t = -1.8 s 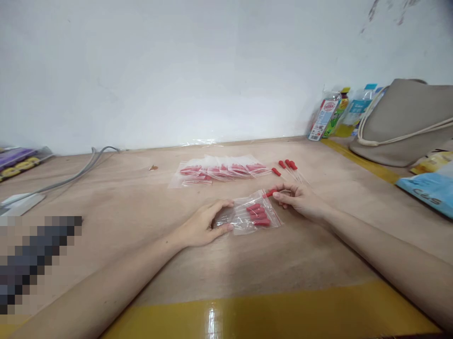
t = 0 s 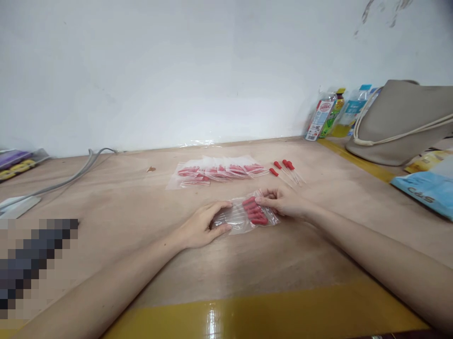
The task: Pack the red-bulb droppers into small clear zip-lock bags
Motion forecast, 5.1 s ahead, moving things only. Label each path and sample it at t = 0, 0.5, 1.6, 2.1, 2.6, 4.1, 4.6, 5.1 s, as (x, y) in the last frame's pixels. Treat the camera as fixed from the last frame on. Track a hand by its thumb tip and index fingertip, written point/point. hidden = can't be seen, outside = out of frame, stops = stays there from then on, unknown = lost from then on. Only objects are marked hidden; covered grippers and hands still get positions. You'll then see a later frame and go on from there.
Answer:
clear zip-lock bag: (246, 213) (259, 179) (237, 168) stops
clear zip-lock bag: (177, 179) (178, 181) (189, 205) (249, 239) (247, 228) (238, 215) (244, 210) (243, 206)
red-bulb dropper: (278, 177) hidden (277, 176) (283, 187) hidden (253, 206) (257, 204) (253, 208)
left hand: (230, 226)/(235, 207) (200, 190)/(197, 189) (213, 230)/(193, 234) (241, 271)/(232, 249) (240, 243)/(244, 219) (233, 225)/(238, 201) (233, 222)/(236, 203) (231, 222)/(236, 205)
right hand: (254, 198)/(257, 202) (273, 168)/(270, 170) (274, 175)/(275, 173) (283, 186)/(283, 175) unknown

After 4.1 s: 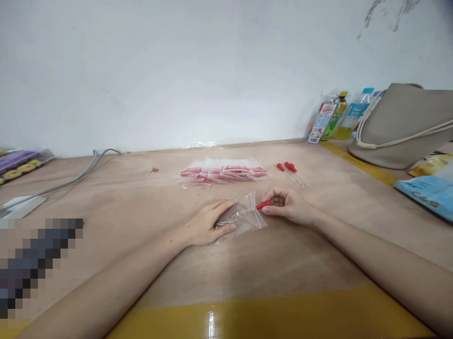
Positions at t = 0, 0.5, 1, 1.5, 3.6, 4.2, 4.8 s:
clear zip-lock bag: (241, 217) (246, 212) (245, 208) stops
red-bulb dropper: (256, 208) (259, 206) (255, 210) (250, 211) (247, 216) stops
red-bulb dropper: (297, 174) (297, 174) (297, 174) (297, 174) hidden (267, 197) (250, 210)

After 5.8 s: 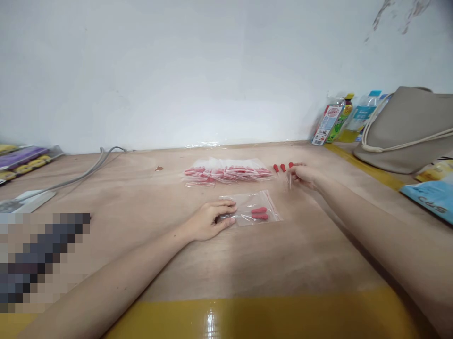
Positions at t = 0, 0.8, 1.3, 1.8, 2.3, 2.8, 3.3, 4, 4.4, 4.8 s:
red-bulb dropper: (291, 175) (265, 198) (251, 207) hidden hidden hidden hidden hidden hidden hidden
red-bulb dropper: (285, 174) (285, 174) (285, 174) (289, 185) (292, 194) (269, 199) (261, 199) (254, 203) (248, 204) (249, 204)
red-bulb dropper: (278, 175) (278, 175) (278, 175) (278, 175) (278, 175) (278, 175) (278, 175) (278, 175) (278, 175) (324, 189)
left hand: (234, 221)/(240, 209) (234, 220)/(240, 202) (234, 220)/(240, 204) (235, 220)/(241, 207) (234, 221)/(241, 207) (235, 220)/(240, 198) (236, 221)/(241, 199) (236, 221)/(241, 200) (235, 221)/(241, 203) (235, 222)/(241, 206)
right hand: (282, 170)/(287, 168) (270, 199)/(271, 196) (268, 202)/(262, 209) unknown

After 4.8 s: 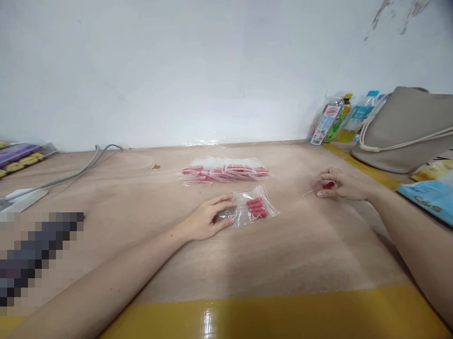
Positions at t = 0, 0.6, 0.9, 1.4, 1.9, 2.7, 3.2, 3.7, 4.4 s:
clear zip-lock bag: (249, 206) (249, 206) (249, 207) (250, 207) (248, 208) (250, 208) (243, 206) (243, 204) (242, 200)
red-bulb dropper: (321, 188) (281, 190) (271, 194) (266, 192) (257, 197) (251, 197) hidden hidden hidden
left hand: (233, 221)/(239, 205) (232, 220)/(238, 199) (233, 221)/(238, 200) (234, 221)/(238, 199) (233, 221)/(239, 199) (233, 222)/(239, 202) (222, 202)/(230, 198) (232, 205)/(238, 198) (228, 215)/(232, 214)
right hand: (317, 194)/(314, 189) (282, 191)/(281, 192) (272, 196)/(267, 196) (273, 187)/(277, 181) (262, 196)/(263, 195) (260, 194)/(261, 197) (258, 202)/(259, 194) (259, 216)/(252, 206) (258, 209)/(262, 212)

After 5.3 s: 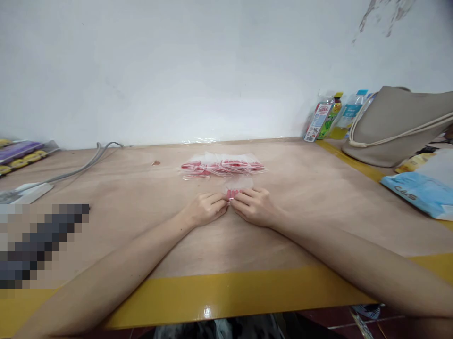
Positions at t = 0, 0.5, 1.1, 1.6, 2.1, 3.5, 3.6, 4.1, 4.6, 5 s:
clear zip-lock bag: (236, 164) (236, 164) (236, 164) (236, 164) (236, 164) (233, 181) (232, 181) (231, 178) (232, 181) (229, 175)
clear zip-lock bag: (236, 192) (237, 192) (238, 192) (244, 193) hidden (276, 166) stops
left hand: (228, 204)/(227, 207) (229, 205)/(229, 207) (226, 205)/(224, 207) (230, 206)/(232, 195) (227, 173)/(226, 158) (224, 197)/(225, 198) (225, 196)/(226, 198) (225, 195)/(226, 197) (226, 197)/(228, 198) (222, 189)/(225, 189)
right hand: (236, 202)/(238, 205) (235, 200)/(239, 206) (259, 198)/(258, 199) (261, 196)/(258, 199) unknown

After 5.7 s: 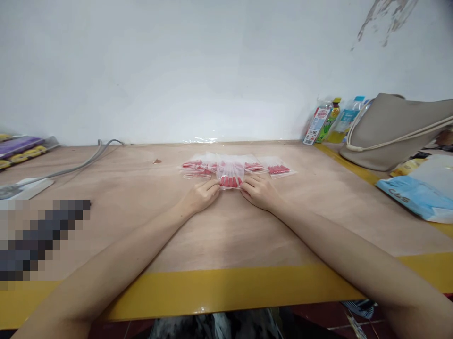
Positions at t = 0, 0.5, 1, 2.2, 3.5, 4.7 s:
clear zip-lock bag: (231, 175) (230, 175) (232, 174) (241, 171) (275, 164) (275, 164)
clear zip-lock bag: hidden hidden hidden hidden (228, 174) (239, 175)
left hand: (220, 189)/(221, 190) (223, 188)/(226, 187) (240, 188)/(238, 190) (223, 189)/(223, 176) (221, 181)/(225, 175) (227, 184)/(226, 187)
right hand: (241, 187)/(242, 191) (245, 185)/(246, 190) (244, 187)/(245, 189) (261, 177)/(254, 174) (242, 184)/(241, 181) (255, 180)/(258, 187)

